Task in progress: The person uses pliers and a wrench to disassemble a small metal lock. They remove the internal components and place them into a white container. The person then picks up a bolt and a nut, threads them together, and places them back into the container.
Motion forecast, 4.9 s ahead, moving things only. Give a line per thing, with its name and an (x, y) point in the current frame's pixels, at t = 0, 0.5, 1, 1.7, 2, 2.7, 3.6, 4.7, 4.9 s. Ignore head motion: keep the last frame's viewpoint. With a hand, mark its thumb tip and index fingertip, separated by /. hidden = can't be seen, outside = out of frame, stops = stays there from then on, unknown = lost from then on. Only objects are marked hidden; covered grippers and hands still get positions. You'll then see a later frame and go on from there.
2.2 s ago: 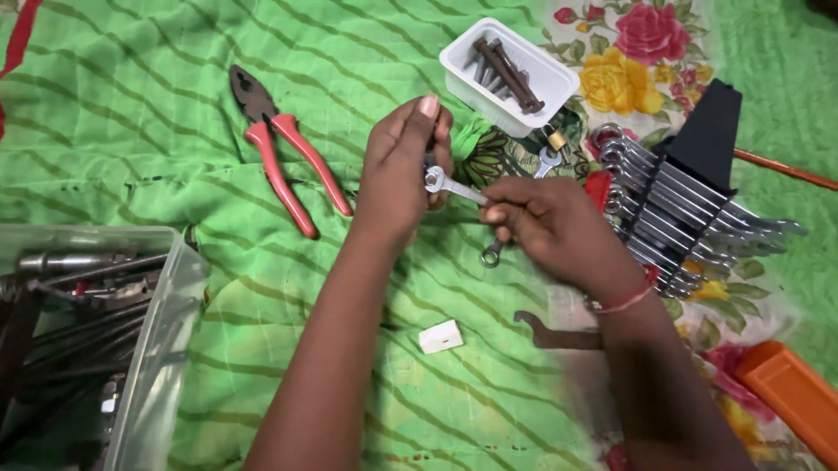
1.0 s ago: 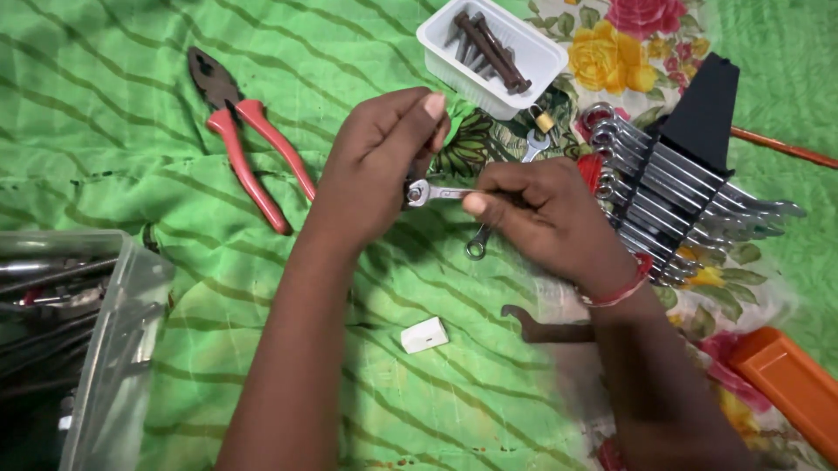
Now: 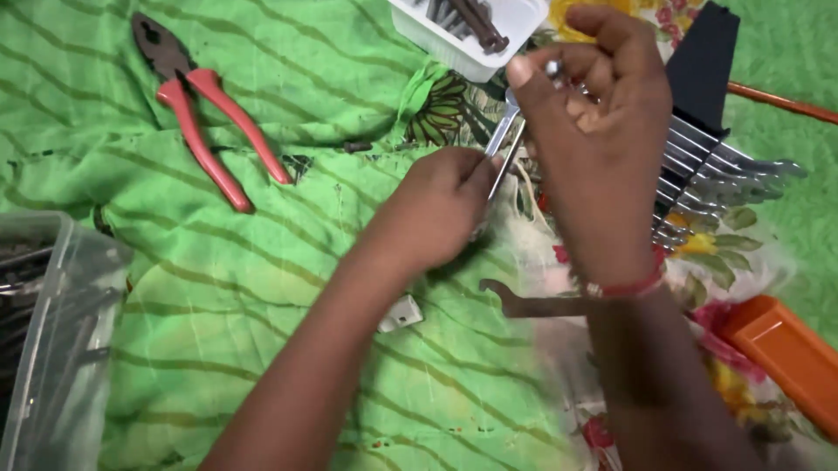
small dark metal lock: (374, 128) (371, 125) (394, 134) (395, 140) (401, 142) hidden hidden hidden (375, 147)
small silver combination wrench: (508, 157) (442, 285) (485, 184) (411, 207) stops
left hand: (497, 159)/(490, 180) (332, 46)/(367, 92) (350, 42)/(389, 96) (342, 45)/(379, 96) (361, 50)/(385, 89) (422, 141)/(411, 136) (412, 112)/(377, 139) (365, 69)/(351, 119) (366, 65)/(368, 114)
right hand: (516, 72)/(551, 28) (463, 267)/(419, 279) (407, 165)/(422, 153) (429, 154)/(429, 141) (404, 162)/(417, 142) (387, 208)/(380, 217) (381, 210)/(386, 192) (409, 165)/(394, 153) (384, 161)/(391, 153)

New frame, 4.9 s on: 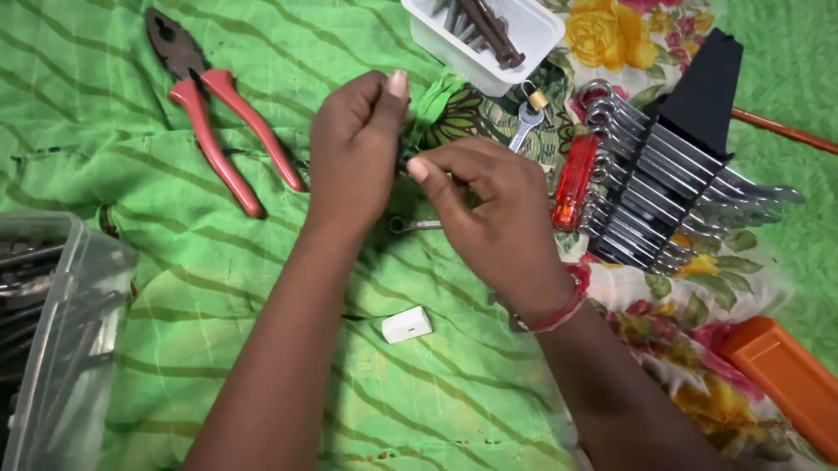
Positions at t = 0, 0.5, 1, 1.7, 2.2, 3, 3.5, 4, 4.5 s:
small dark metal lock: (401, 157) (378, 137) (337, 125) (404, 135) (420, 145) (427, 149) (433, 140) (432, 144) (431, 147)
short metal bolt: hidden hidden (342, 126) (411, 146) (428, 159) (431, 162) (437, 159) (435, 162) (433, 165)
left hand: (399, 74)/(395, 123) (361, 62)/(377, 111) (307, 61)/(335, 92) (384, 41)/(408, 95) (420, 50)/(441, 99) (431, 46)/(447, 112) (410, 48)/(445, 101) (432, 71)/(437, 104) (426, 71)/(429, 127)
right hand: (412, 172)/(420, 164) (482, 141)/(477, 117) (428, 171)/(432, 156) (421, 157)/(429, 144) (424, 174)/(441, 144) (428, 180)/(436, 149) (433, 164)/(446, 143) (439, 157)/(438, 180) (432, 178)/(445, 156)

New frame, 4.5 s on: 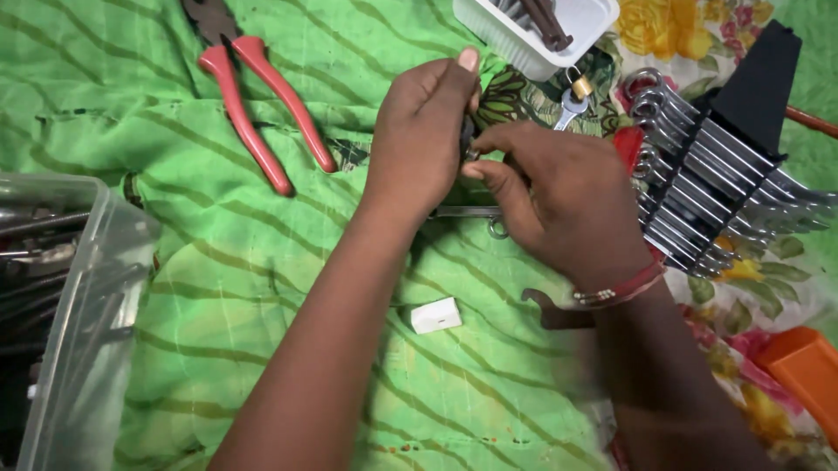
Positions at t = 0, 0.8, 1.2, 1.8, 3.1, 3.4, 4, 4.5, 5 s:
short metal bolt: (470, 154) hidden hidden (472, 138) (489, 148) (486, 156) (481, 147) (477, 139) (492, 148)
left hand: (471, 54)/(467, 115) (473, 45)/(475, 106) (497, 76)/(485, 133) (451, 46)/(463, 100) (461, 49)/(465, 109) (473, 60)/(473, 117) (476, 45)/(478, 111) (460, 36)/(474, 95) (473, 42)/(483, 100)
right hand: (470, 168)/(485, 146) (486, 144)/(483, 138) (492, 161)/(500, 158) (546, 126)/(546, 93) (487, 158)/(497, 148) (484, 162)/(502, 138) (485, 142)/(499, 162) (510, 129)/(516, 114) (490, 160)/(507, 133)

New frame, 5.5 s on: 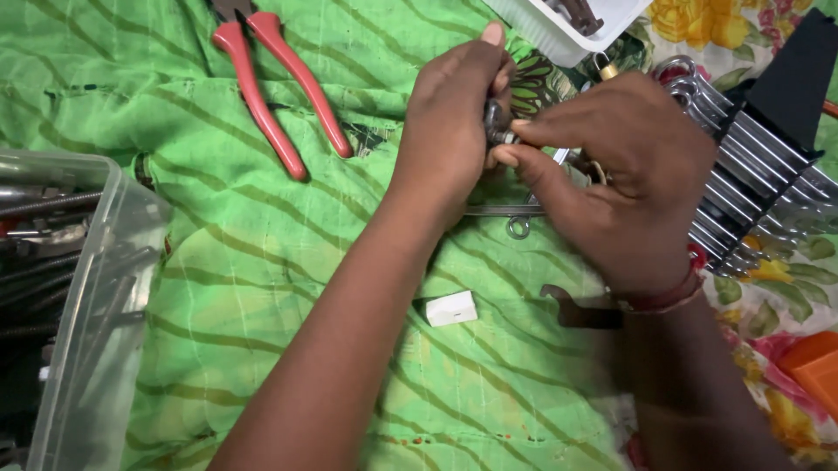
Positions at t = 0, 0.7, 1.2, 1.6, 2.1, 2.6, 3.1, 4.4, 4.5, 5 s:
small dark metal lock: (494, 123) hidden hidden (476, 126) (437, 106) (435, 103) (440, 103) (450, 102) stops
small silver combination wrench: (511, 209) (511, 209) (511, 209) (511, 209) (504, 214) (647, 71) (454, 81) (541, 85) (584, 75) (544, 64)
short metal bolt: (507, 137) hidden hidden (487, 128) (446, 102) (441, 105) hidden (453, 103) (454, 109) (455, 111)
left hand: (493, 22)/(499, 87) (505, 33)/(522, 51) (527, 64)/(515, 108) (467, 23)/(486, 83) (427, 10)/(444, 63) (417, 12)/(441, 62) (424, 20)/(448, 51) (446, 13)/(452, 63) (449, 17)/(454, 68) (450, 20)/(455, 70)
right hand: (501, 147)/(529, 137) (519, 132)/(500, 182) (513, 148)/(523, 204) (533, 111)/(545, 205) (521, 229)/(523, 209) (631, 142)/(648, 116) (490, 146)/(491, 134) (539, 136)/(528, 139) (531, 132)/(506, 139) (545, 134)/(531, 143)

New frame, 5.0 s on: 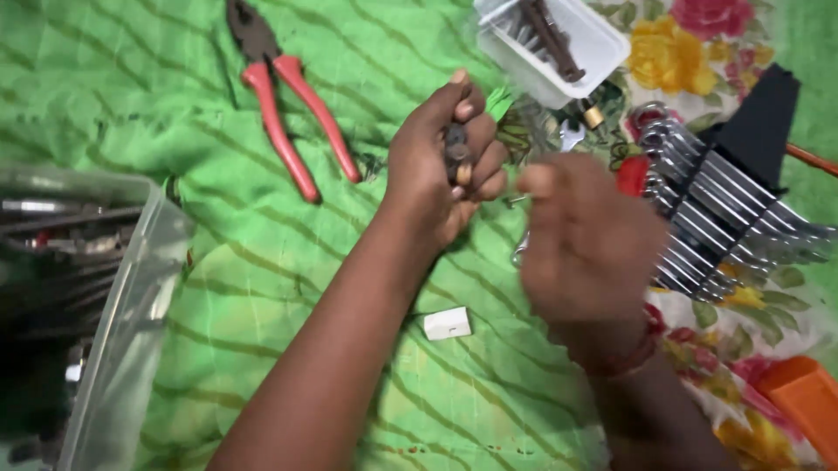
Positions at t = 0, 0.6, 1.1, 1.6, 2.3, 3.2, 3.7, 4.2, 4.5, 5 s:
small dark metal lock: (456, 149) (455, 152) (452, 151) (452, 156) (475, 165) (483, 163) (479, 160) (470, 147) (460, 148) (453, 147)
small silver combination wrench: (534, 120) (536, 132) (469, 129) (470, 135) (567, 129) (550, 162) stops
short metal bolt: (458, 153) (459, 150) (456, 152) (456, 160) (480, 180) hidden hidden hidden (569, 196) (573, 200)
left hand: (455, 77)/(459, 119) (450, 88)/(455, 123) (445, 91)/(453, 126) (446, 83)/(456, 126) (471, 76)/(483, 127) (473, 80)/(472, 128) (467, 80)/(462, 134) (454, 80)/(461, 131) (444, 71)/(454, 119) (441, 74)/(450, 119)
right hand: (536, 178)/(525, 185) (510, 192)/(504, 186) (491, 194)/(493, 193) (497, 189)/(494, 192) (478, 196)/(484, 168) (495, 181)/(493, 165) (487, 178)/(489, 165) (544, 168)/(548, 180) (600, 200)/(581, 180) (524, 210)/(528, 185)

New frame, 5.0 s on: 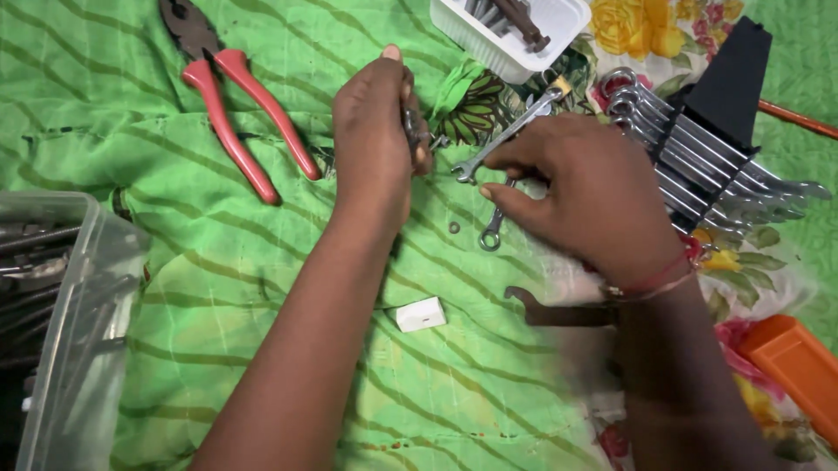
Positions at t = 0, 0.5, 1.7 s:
small dark metal lock: (411, 130) (407, 133) (312, 94)
left hand: (389, 51)/(403, 99) (385, 50)/(400, 99) (269, 20)/(296, 61)
right hand: (490, 189)/(493, 162) (572, 260)/(569, 258) (486, 136)/(490, 110)

